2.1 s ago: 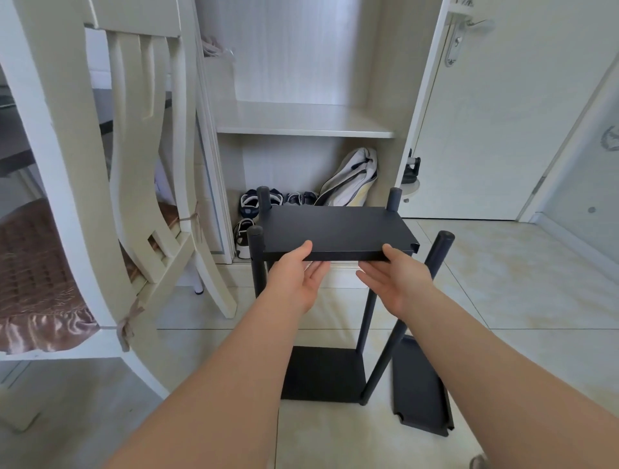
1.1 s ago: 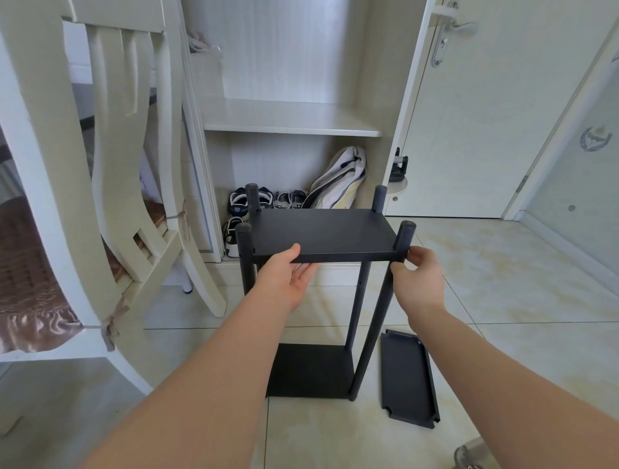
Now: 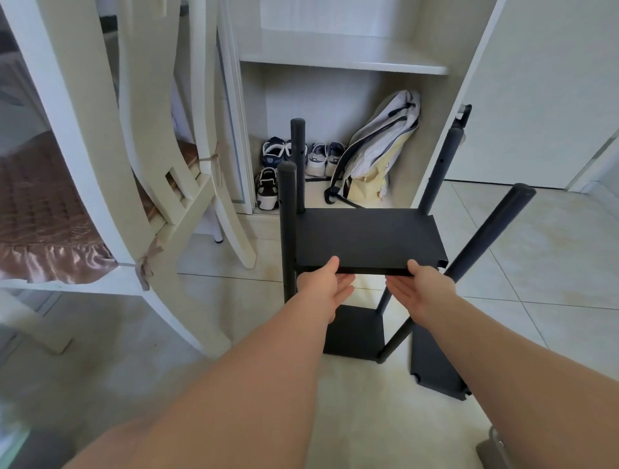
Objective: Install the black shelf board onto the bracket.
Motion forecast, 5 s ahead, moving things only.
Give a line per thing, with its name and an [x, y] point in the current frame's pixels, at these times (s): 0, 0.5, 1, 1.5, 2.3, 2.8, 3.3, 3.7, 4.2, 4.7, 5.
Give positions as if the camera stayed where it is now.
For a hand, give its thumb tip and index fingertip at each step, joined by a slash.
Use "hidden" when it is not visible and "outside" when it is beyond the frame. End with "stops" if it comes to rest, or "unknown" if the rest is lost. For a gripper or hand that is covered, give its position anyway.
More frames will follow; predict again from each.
black shelf board: [368, 240] [359, 261] [355, 277] [354, 274] [359, 277] [359, 257] [375, 262] [369, 279] [347, 279] [321, 281] [332, 286]
black four-pole rack frame: [353, 276] [353, 276] [353, 276] [353, 276] [358, 283] [362, 263] [369, 243] [370, 260] [351, 262] [324, 263] [330, 267]
left hand: [341, 261]/[338, 269] [337, 280]/[328, 286] [333, 295]/[326, 300] [302, 281]/[266, 275] [301, 277]/[291, 271] [313, 232]/[309, 223] [363, 235]/[357, 216] [375, 262]/[371, 241] [353, 267]/[353, 249] [328, 270]/[326, 252] [336, 275]/[337, 257]
right hand: [403, 268]/[401, 269] [393, 290]/[390, 289] [387, 308]/[385, 308] [389, 301]/[386, 303] [393, 304]/[389, 306] [407, 275]/[412, 276] [449, 255]/[442, 220] [448, 261]/[440, 249] [421, 269]/[413, 263] [393, 268]/[386, 267] [407, 276]/[397, 272]

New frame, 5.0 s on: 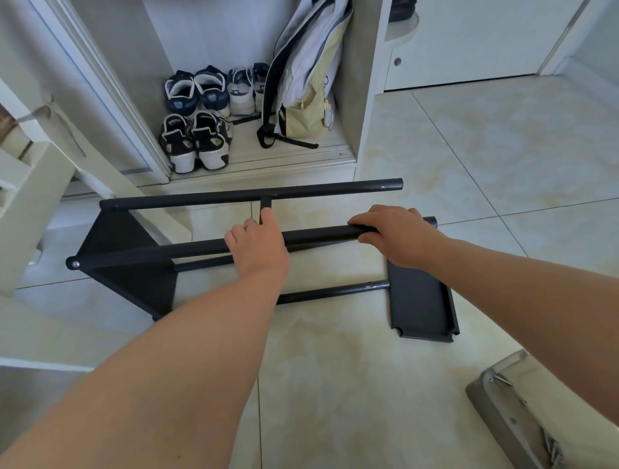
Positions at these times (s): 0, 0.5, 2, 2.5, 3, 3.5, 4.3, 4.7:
black shelf board: [267, 261] [366, 258] [331, 280] [332, 281] [334, 282] [332, 281] stops
black four-pole rack frame: [242, 247] [341, 238] [302, 279] [304, 282] [306, 282] [300, 279] [291, 266] [291, 266]
translucent plastic hardware box: [537, 416] [537, 416] [537, 416] [537, 416] [537, 416] [537, 416] [537, 416] [553, 434]
left hand: [269, 246]/[266, 222] [388, 242]/[384, 212] [339, 271]/[327, 277] [342, 279]/[332, 276] [345, 284]/[337, 285] [342, 278]/[331, 284] [525, 375]/[508, 345] [495, 377]/[488, 377]
right hand: [359, 229]/[347, 225] [495, 228]/[475, 225] [397, 291]/[409, 286] [394, 292]/[400, 288] [397, 288]/[403, 289] [395, 284]/[399, 286] [570, 391]/[550, 368] [530, 404]/[510, 386]

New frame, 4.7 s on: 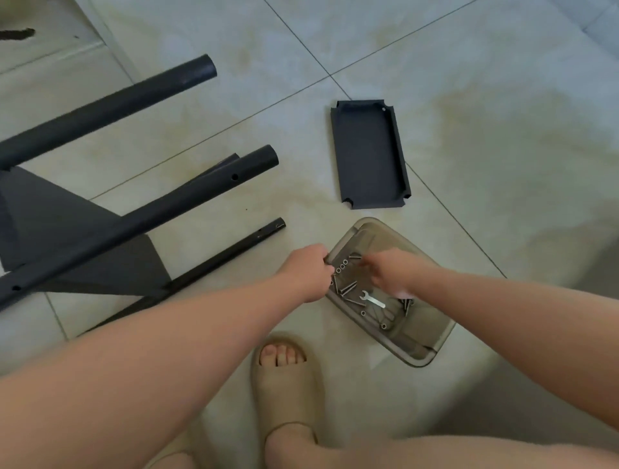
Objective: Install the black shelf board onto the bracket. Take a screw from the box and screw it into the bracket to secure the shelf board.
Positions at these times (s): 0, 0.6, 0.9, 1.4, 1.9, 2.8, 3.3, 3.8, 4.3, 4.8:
black four-pole rack frame: [97, 227] [97, 227] [97, 227] [97, 227] [97, 227] [127, 236] [126, 237] [121, 238] stops
translucent plastic hardware box: [390, 293] [412, 271] [415, 270] [400, 272] stops
silver screw: hidden hidden hidden [350, 225] [40, 270] [30, 283] [32, 287] [33, 279] [29, 284] hidden
left hand: [330, 265]/[326, 267] [347, 278]/[346, 273] [344, 278]/[346, 266] [257, 280]/[260, 264] outside [25, 242]/[47, 271] [26, 244]/[46, 278] [13, 243]/[37, 283] [13, 245]/[38, 278] [12, 244]/[38, 276]
right hand: [373, 272]/[359, 261] [374, 256]/[363, 247] [375, 254]/[375, 249] [360, 227]/[332, 220] outside [31, 281]/[2, 293] [13, 292]/[1, 307] [23, 286]/[10, 298] [19, 286]/[2, 301] [9, 286]/[2, 296]

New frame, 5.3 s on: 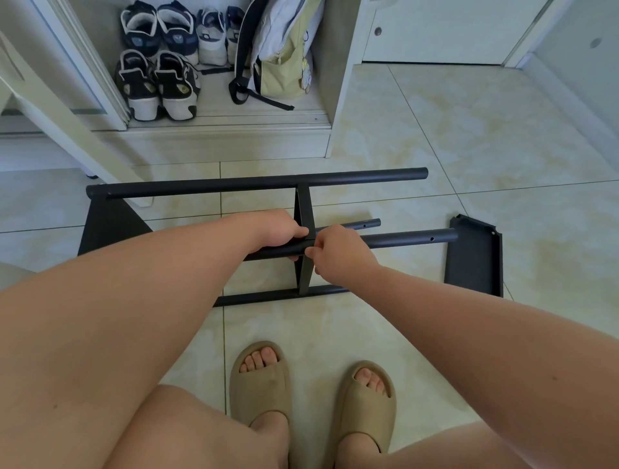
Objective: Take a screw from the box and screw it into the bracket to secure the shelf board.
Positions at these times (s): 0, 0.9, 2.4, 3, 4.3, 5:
black four-pole rack frame: [274, 242] [271, 243] [257, 224] stops
translucent plastic hardware box: [471, 367] [471, 367] [471, 367] [471, 367] [493, 366] [486, 369]
left hand: [305, 228]/[301, 250] [303, 231]/[298, 251] [360, 213]/[359, 211] [458, 323]/[446, 309] [456, 333]/[452, 335] [435, 268]/[436, 282]
right hand: [309, 246]/[315, 258] [309, 248]/[316, 257] [398, 286]/[396, 242] [499, 351]/[489, 324] [459, 340]/[449, 335] [497, 282]/[507, 282]

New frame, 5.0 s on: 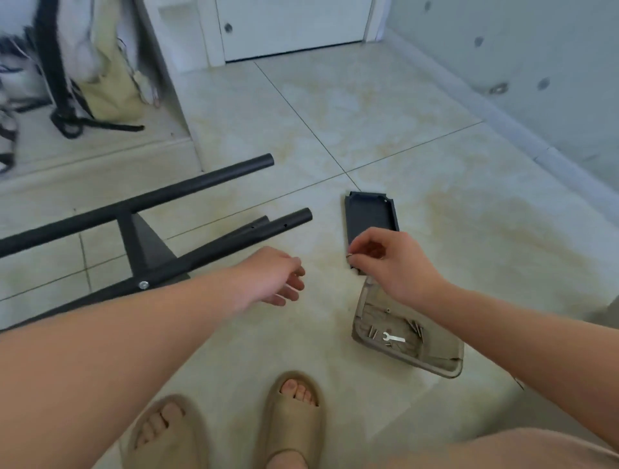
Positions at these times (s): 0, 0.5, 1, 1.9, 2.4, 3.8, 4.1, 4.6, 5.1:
black shelf board: [147, 253] [147, 253] [125, 272] [158, 288] [157, 286] [157, 281] stops
black four-pole rack frame: [140, 261] [140, 261] [176, 278] [189, 290] [191, 292] [185, 290] stops
left hand: [295, 263]/[301, 277] [82, 220]/[132, 238] [51, 271]/[88, 264] [152, 306]/[169, 307] [152, 302]/[166, 308] [156, 294]/[168, 291] [161, 292]/[171, 300] [163, 293]/[167, 300] [162, 293]/[173, 298]
right hand: [348, 261]/[350, 260] [102, 226]/[81, 220] [126, 294]/[151, 279] [151, 322]/[185, 293] [149, 314]/[140, 242] [147, 306]/[141, 233] stops

